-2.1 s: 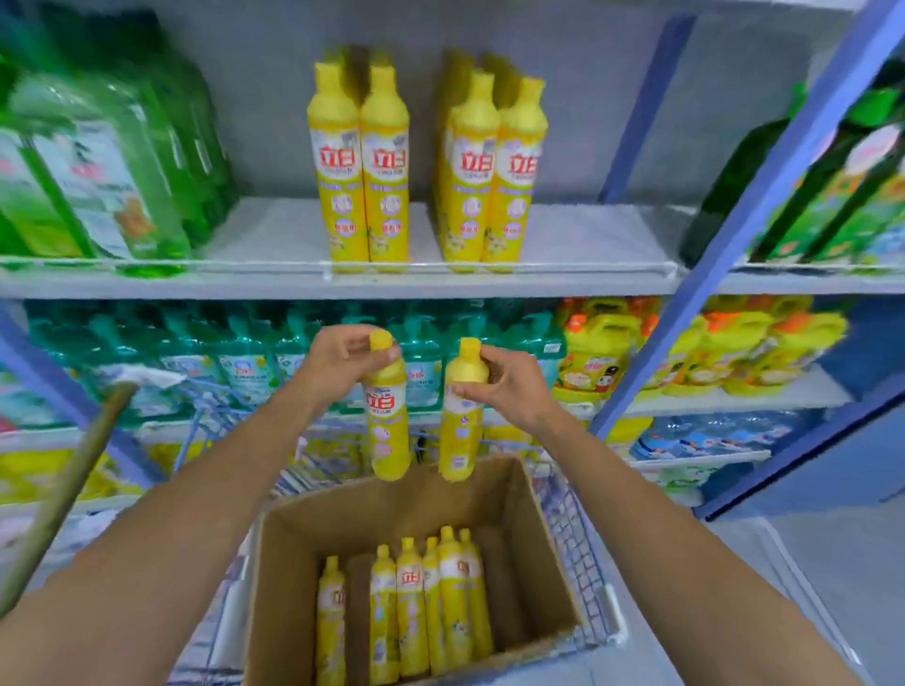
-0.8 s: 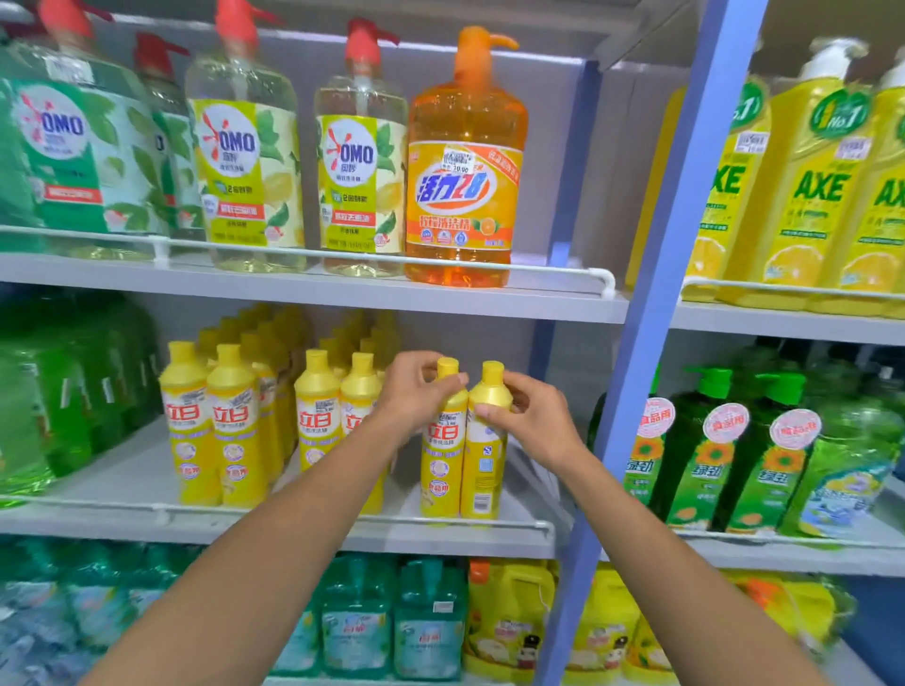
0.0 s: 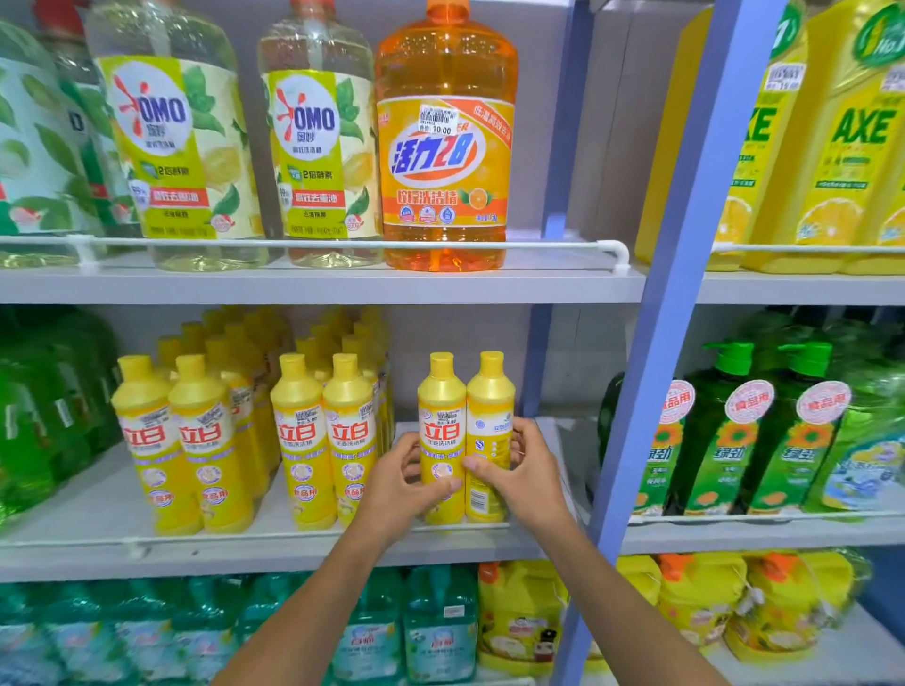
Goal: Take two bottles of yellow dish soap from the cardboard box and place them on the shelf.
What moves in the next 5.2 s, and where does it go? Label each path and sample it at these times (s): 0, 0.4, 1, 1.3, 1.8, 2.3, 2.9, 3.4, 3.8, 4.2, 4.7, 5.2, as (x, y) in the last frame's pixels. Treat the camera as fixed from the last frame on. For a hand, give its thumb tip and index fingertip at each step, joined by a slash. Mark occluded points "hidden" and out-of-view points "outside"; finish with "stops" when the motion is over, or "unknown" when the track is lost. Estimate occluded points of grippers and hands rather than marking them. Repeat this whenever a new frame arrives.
yellow dish soap bottle: (443, 440) (440, 440) (439, 439) (441, 439) (440, 437) (442, 403) (441, 369) (440, 369) (441, 369) (442, 369) (442, 379) (442, 379)
yellow dish soap bottle: (488, 438) (486, 439) (483, 437) (487, 439) (486, 436) (482, 401) (474, 366) (473, 366) (474, 366) (475, 366) (471, 372) (471, 372)
left hand: (460, 487)/(442, 442) (462, 486)/(437, 439) (462, 487)/(435, 444) (460, 487)/(434, 446) (457, 512)/(434, 463) (464, 460)/(441, 439) (459, 421)/(438, 412) (459, 423)/(436, 412) (457, 421)/(434, 411) (454, 424)/(428, 411) (460, 498)/(435, 459) outside/(272, 597)
right hand: (464, 463)/(494, 426) (466, 467)/(481, 434) (460, 472)/(495, 448) (475, 496)/(487, 456) (467, 515)/(490, 473) (461, 466)/(486, 444) (457, 424)/(473, 417) (455, 423)/(474, 413) (454, 422)/(476, 410) (458, 425)/(484, 407) (473, 481)/(495, 440) outside/(388, 560)

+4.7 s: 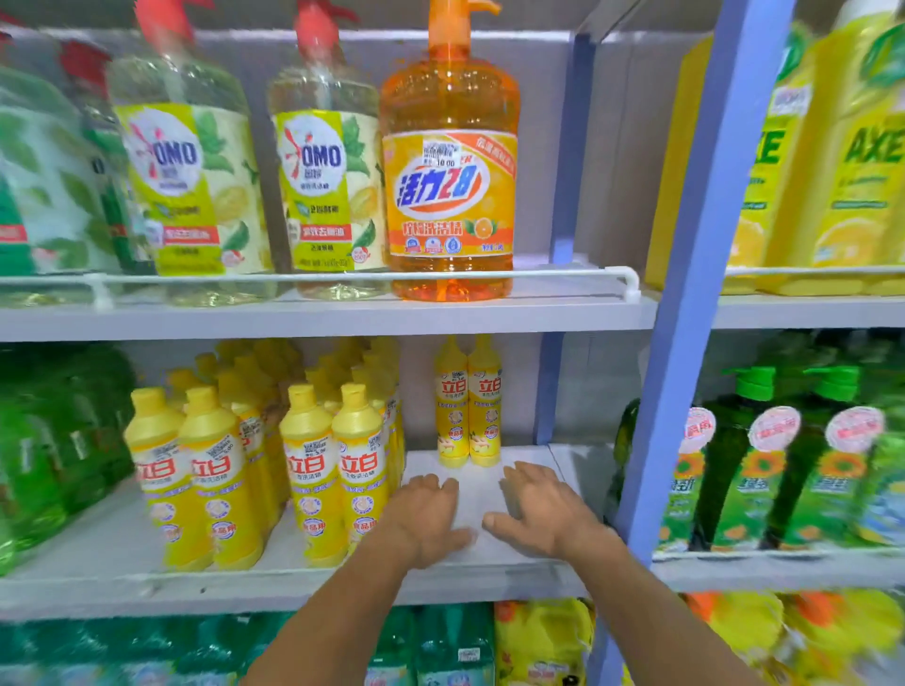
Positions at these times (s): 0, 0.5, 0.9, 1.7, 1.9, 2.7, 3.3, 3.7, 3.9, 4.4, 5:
yellow dish soap bottle: hidden hidden outside outside outside outside outside (212, 663) (274, 564) (426, 463) (449, 467)
yellow dish soap bottle: hidden hidden outside outside outside outside outside (242, 675) (316, 569) (476, 458) (496, 467)
left hand: (473, 531)/(447, 490) outside/(280, 639) outside outside outside outside outside (232, 665)/(240, 576) (301, 555)/(297, 476) (458, 448)/(424, 403) (460, 506)/(449, 459)
right hand: (486, 514)/(508, 470) outside/(398, 600) outside outside outside outside outside (258, 636)/(306, 552) (323, 521)/(358, 469) (464, 426)/(483, 385) (486, 495)/(498, 453)

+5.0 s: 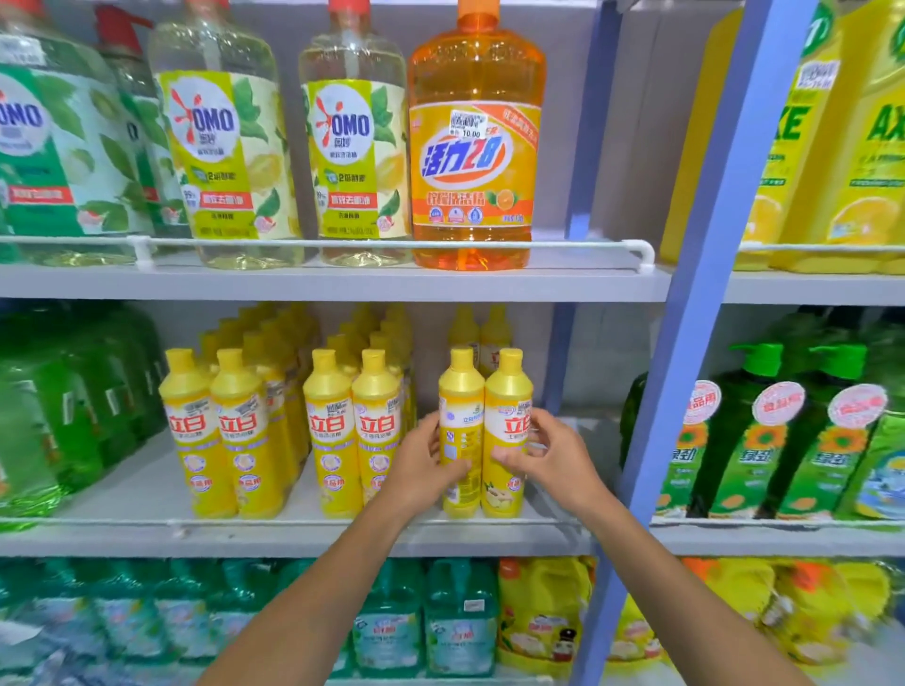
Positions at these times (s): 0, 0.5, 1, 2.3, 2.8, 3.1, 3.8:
yellow dish soap bottle: (461, 431) (465, 434) (466, 432) (463, 389) (464, 386) (464, 384) (469, 393)
yellow dish soap bottle: (506, 433) (510, 433) (510, 429) (501, 387) (502, 384) (501, 383) (505, 392)
left hand: (470, 469)/(460, 425) (497, 490)/(462, 452) (492, 488)/(454, 462) (481, 438)/(456, 430) (482, 436)/(452, 422) (480, 436)/(451, 422) (483, 467)/(457, 445)
right hand: (496, 459)/(508, 420) (492, 466)/(514, 439) (495, 487)/(511, 458) (482, 443)/(502, 427) (481, 439)/(504, 424) (481, 438)/(505, 424) (499, 463)/(516, 451)

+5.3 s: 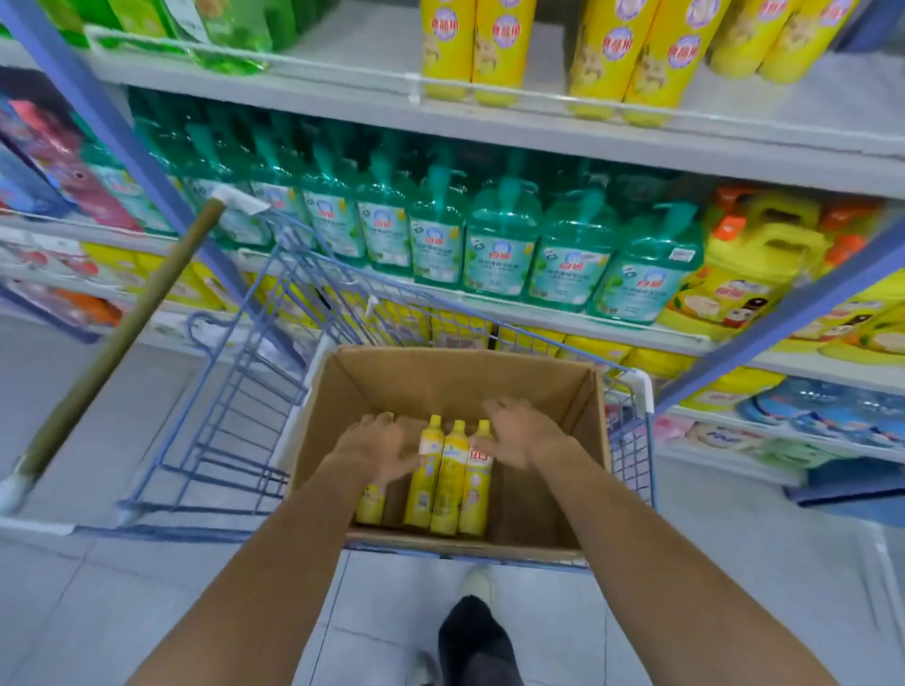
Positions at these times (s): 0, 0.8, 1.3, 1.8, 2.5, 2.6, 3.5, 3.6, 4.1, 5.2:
yellow dish soap bottle: (424, 472) (425, 470) (423, 442) (478, 216) outside outside outside outside outside outside
yellow dish soap bottle: (478, 478) (476, 473) (473, 449) (535, 235) outside outside outside outside outside outside
left hand: (427, 455)/(404, 422) (446, 442)/(433, 431) (438, 434)/(429, 412) (488, 207)/(499, 139) outside outside outside outside (853, 30)/outside (836, 3)/outside
right hand: (470, 438)/(490, 407) (471, 445)/(485, 434) (467, 446)/(481, 425) (528, 226)/(564, 190) outside outside outside outside outside outside

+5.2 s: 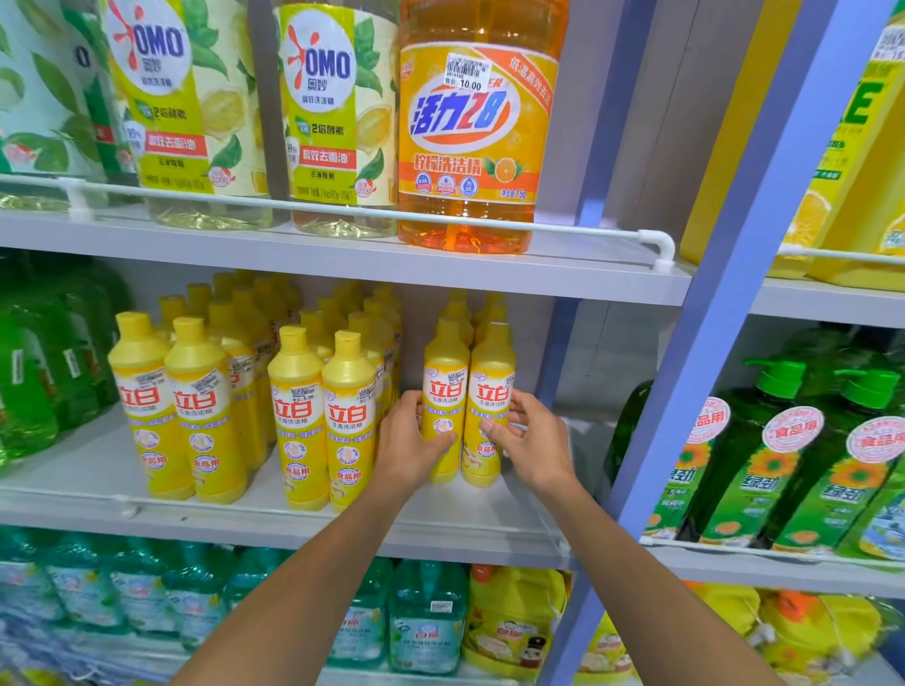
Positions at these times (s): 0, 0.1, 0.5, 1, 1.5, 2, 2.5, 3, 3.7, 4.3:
left hand: (459, 434)/(432, 400) (459, 432)/(432, 399) (459, 428)/(434, 395) (457, 431)/(427, 397) (376, 614)/(378, 520) outside outside outside outside outside/(202, 626)
right hand: (483, 428)/(497, 397) (482, 424)/(497, 395) (483, 419)/(497, 392) (483, 420)/(501, 397) (407, 553)/(459, 486) outside/(115, 623) outside outside outside outside/(263, 681)

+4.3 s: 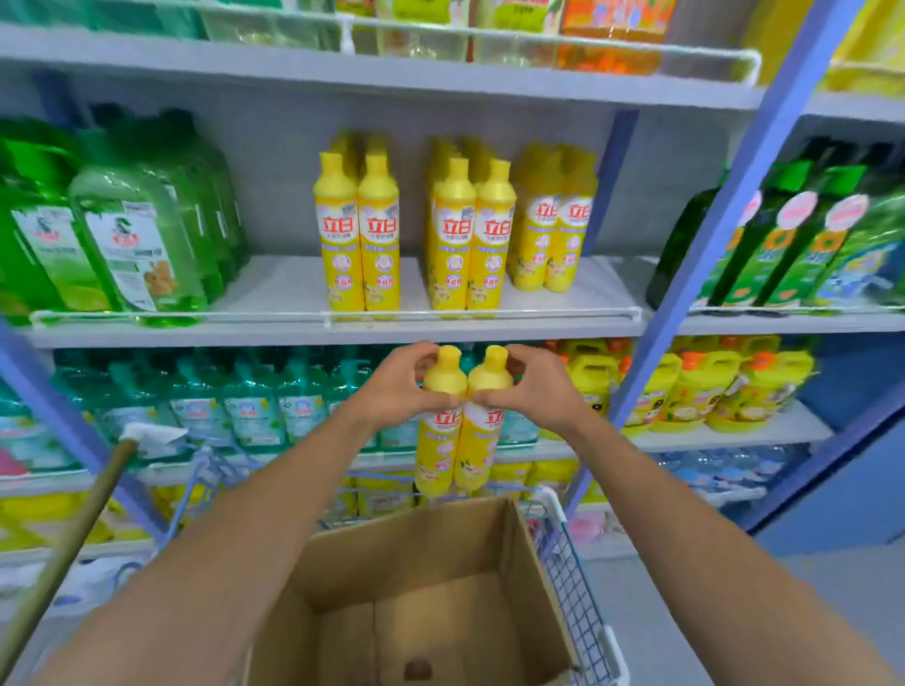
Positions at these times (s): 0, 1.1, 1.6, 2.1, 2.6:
yellow dish soap bottle: (440, 421) (581, 228) (571, 233) (576, 231) (567, 229)
yellow dish soap bottle: (482, 420) (618, 225) (602, 233) stops
left hand: (461, 401)/(449, 360) (570, 216)/(556, 189) (568, 250)/(547, 226) (571, 250)/(544, 232) (560, 246)/(536, 225)
right hand: (479, 390)/(504, 376) (587, 205)/(592, 193) (578, 252)/(587, 227) (582, 247)/(595, 224) (575, 241)/(589, 221)

